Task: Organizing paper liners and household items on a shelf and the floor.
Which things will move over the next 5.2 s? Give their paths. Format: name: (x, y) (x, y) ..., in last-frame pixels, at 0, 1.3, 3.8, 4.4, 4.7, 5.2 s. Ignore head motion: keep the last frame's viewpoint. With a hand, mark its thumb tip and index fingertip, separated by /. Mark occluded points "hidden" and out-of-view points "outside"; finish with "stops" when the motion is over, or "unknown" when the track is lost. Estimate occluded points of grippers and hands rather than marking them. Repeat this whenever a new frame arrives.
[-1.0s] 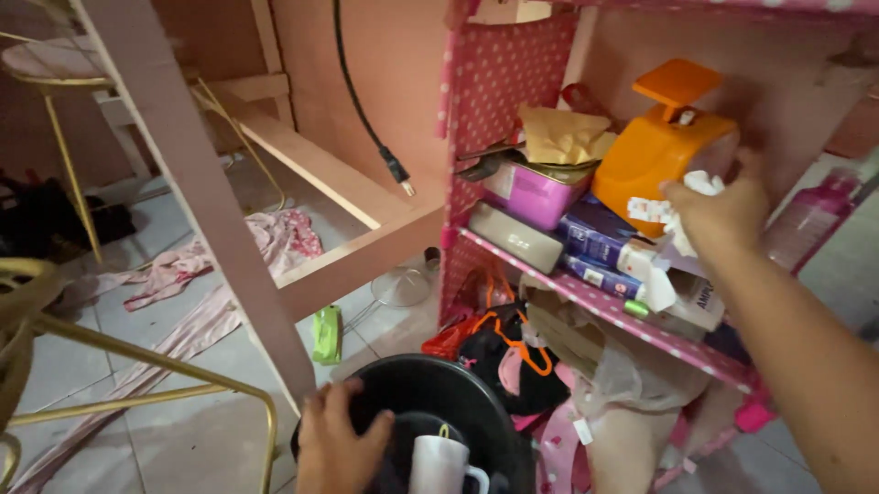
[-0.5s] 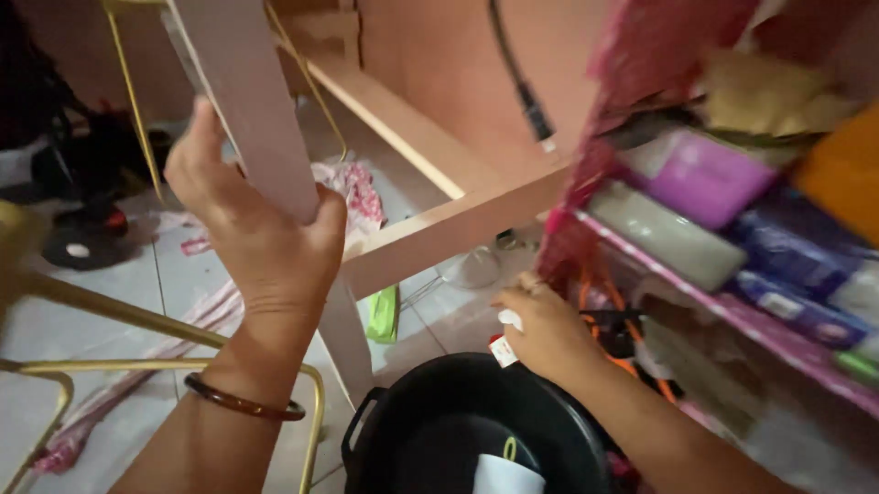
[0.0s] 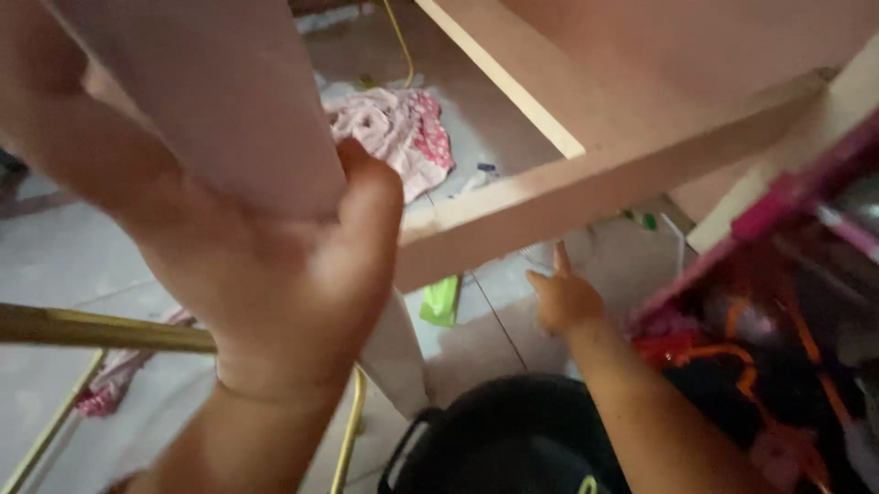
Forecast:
wire mesh strainer: (552, 252) outside hidden hidden hidden outside
left hand: (320, 173)/(193, 74) (375, 172)/outside (371, 209)/(278, 78) (431, 230)/(268, 53) (452, 239)/(282, 27) (415, 300)/(295, 128)
right hand: (548, 318)/(530, 271) outside (746, 337)/(728, 294) unknown

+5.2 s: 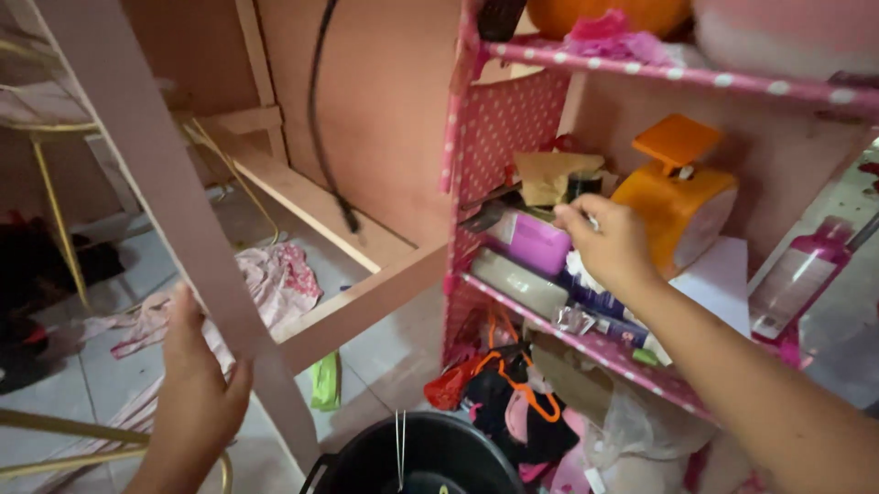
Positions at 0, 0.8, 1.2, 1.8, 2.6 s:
black plastic basin: (412, 464) (412, 464) (412, 464) (412, 464) (367, 377)
wire mesh strainer: (401, 473) (401, 473) (401, 473) (401, 473) (365, 447)
left hand: (252, 357)/(180, 289) (281, 474)/(233, 402) outside/(211, 483) outside outside
right hand: (561, 214)/(562, 216) (560, 330)/(565, 321) (473, 337)/(473, 316) (480, 462)/(484, 426) (560, 492)/(554, 458)

